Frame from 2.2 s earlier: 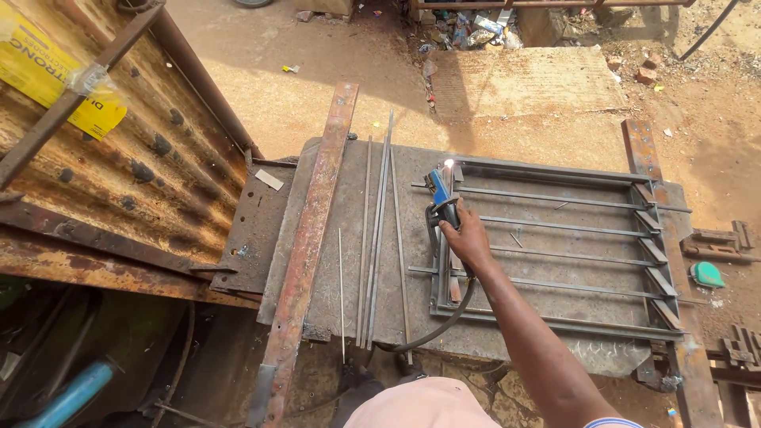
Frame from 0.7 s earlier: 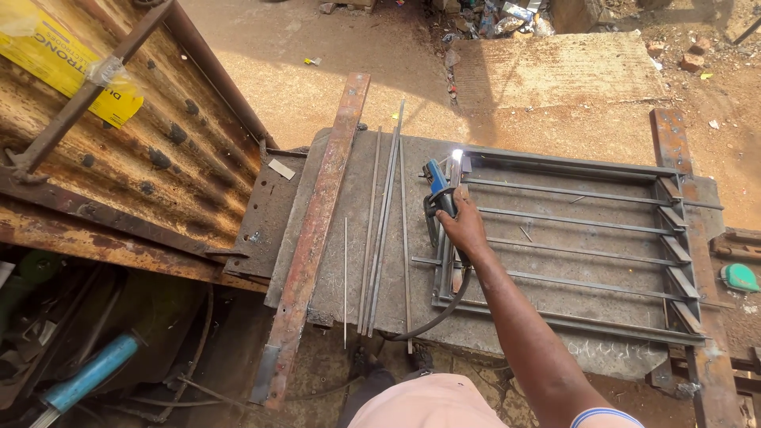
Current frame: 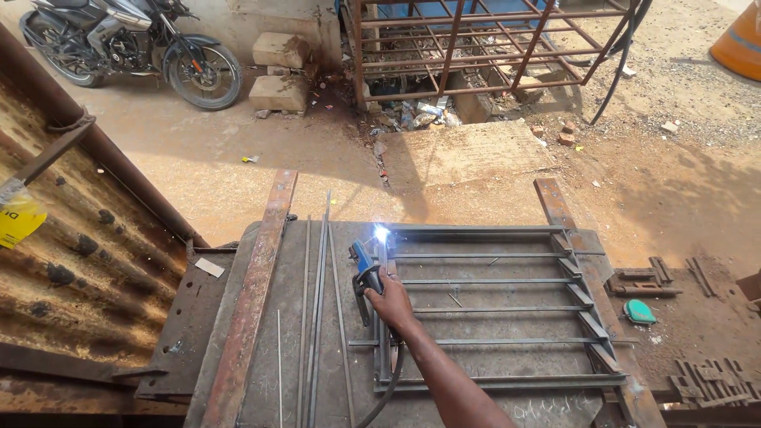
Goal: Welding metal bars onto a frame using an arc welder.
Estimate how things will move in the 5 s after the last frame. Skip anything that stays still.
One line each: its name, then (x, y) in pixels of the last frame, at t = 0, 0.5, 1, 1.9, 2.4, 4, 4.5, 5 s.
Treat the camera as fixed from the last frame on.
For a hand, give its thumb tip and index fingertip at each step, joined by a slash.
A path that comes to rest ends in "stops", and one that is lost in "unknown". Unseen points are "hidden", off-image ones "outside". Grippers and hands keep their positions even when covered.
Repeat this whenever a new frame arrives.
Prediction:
blue and black welding electrode holder: (369, 273) (351, 335) (318, 392) (334, 373) (334, 370) (338, 360) stops
right hand: (367, 291)/(385, 267) (353, 373)/(365, 318) outside/(339, 400) outside outside unknown

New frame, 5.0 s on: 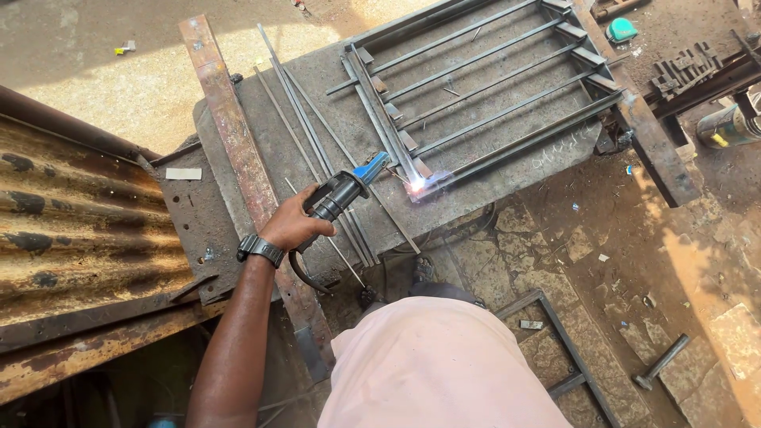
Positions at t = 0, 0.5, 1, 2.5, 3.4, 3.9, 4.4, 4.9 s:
blue and black welding electrode holder: (345, 189) (342, 201) (427, 226) (473, 152) (474, 152) (472, 152) (472, 147) (454, 124)
left hand: (329, 234)/(316, 190) (330, 248)/(299, 196) (430, 291)/(364, 239) (503, 209)/(502, 186) (442, 169)/(465, 148) (437, 166)/(458, 145) (431, 163)/(454, 142) (396, 185)/(401, 163)

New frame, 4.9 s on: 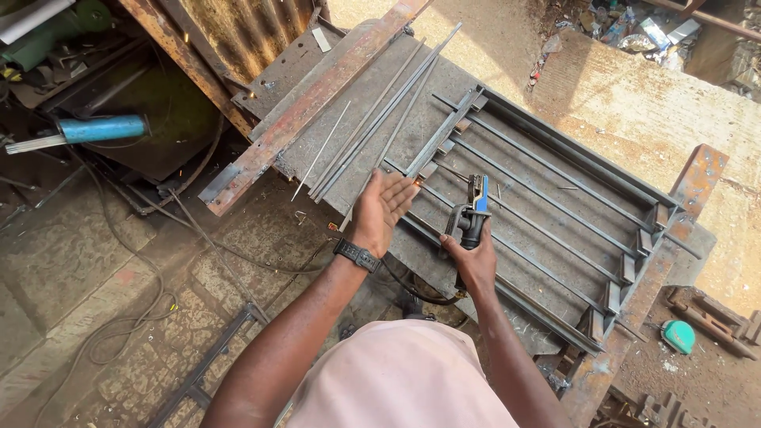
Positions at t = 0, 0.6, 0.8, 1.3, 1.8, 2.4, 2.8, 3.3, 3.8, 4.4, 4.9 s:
blue and black welding electrode holder: (476, 215) (470, 214) (472, 215) (468, 214) (464, 215) (463, 228) (468, 232) (494, 194) (479, 172) (474, 176) (475, 185)
left hand: (375, 170)/(404, 175) (423, 170)/(459, 185) (423, 171)/(459, 186) (424, 171)/(456, 188) (425, 168)/(460, 184) (452, 158)/(493, 180) (451, 165)/(489, 186) (394, 146)/(425, 154) (454, 155)/(497, 179) (455, 151)/(514, 185) (492, 160)/(575, 214)
right hand: (443, 238)/(490, 220) (437, 237)/(480, 216) (441, 237)/(473, 218) (436, 239)/(480, 217) (435, 241)/(480, 218) (436, 238)/(481, 214) (442, 238)/(466, 217) (462, 211)/(481, 203) (456, 210)/(463, 205) (453, 212)/(459, 208) (476, 204)/(465, 198)

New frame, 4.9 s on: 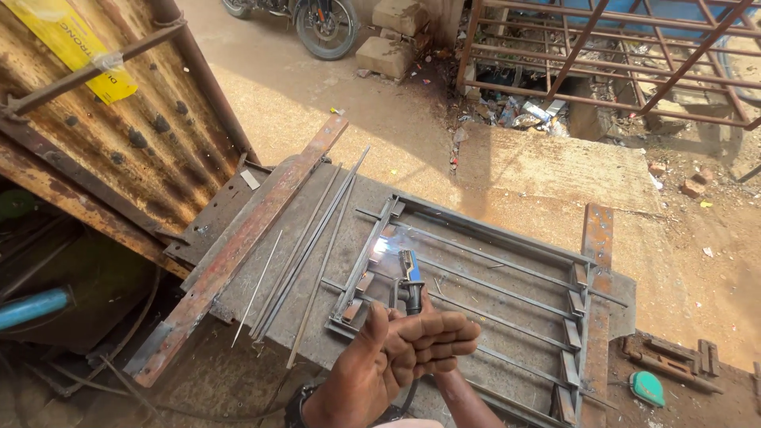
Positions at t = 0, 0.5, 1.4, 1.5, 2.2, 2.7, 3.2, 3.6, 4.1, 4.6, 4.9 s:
blue and black welding electrode holder: (411, 284) (414, 278) (427, 272) (430, 267) (417, 247) (417, 246) (415, 245) (410, 246) (411, 245) (417, 248) (418, 252)
left hand: (366, 301)/(463, 323) (370, 283)/(464, 304) (340, 288)/(418, 284) (283, 269)/(342, 251) (379, 239)/(437, 256) (381, 238)/(436, 256) (384, 237)/(437, 255) (384, 238)/(440, 258) (380, 238)/(436, 257) stops
right hand: (415, 303)/(407, 298) (411, 319)/(408, 308) (409, 293)/(416, 284) (410, 281)/(418, 277) (407, 279)/(410, 274) (404, 281)/(408, 278) (402, 281)/(408, 281) (400, 284)/(405, 278) (402, 283)/(408, 284) (408, 277)/(409, 280) (413, 277)/(410, 275)

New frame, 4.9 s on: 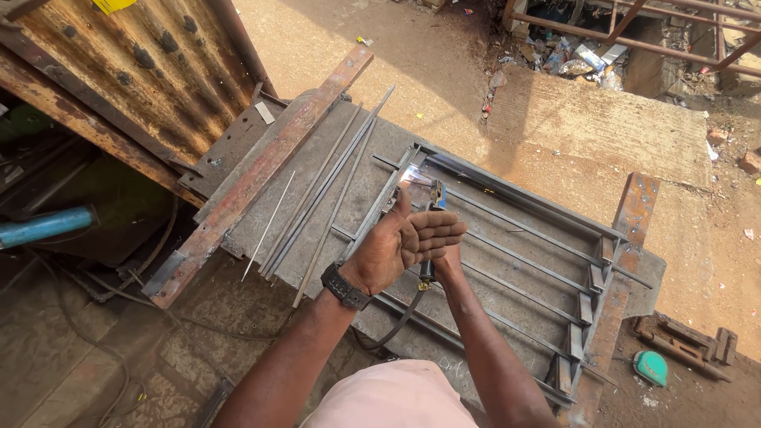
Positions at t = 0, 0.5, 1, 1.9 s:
blue and black welding electrode holder: (436, 203) (458, 176) (445, 185) (440, 181)
left hand: (393, 193)/(452, 218) (238, 165)/(282, 160) (424, 194)/(494, 211) (431, 182)/(512, 203)
right hand: (428, 229)/(424, 226) (435, 185)/(445, 187) (423, 199)/(436, 195) (413, 198)/(429, 186)

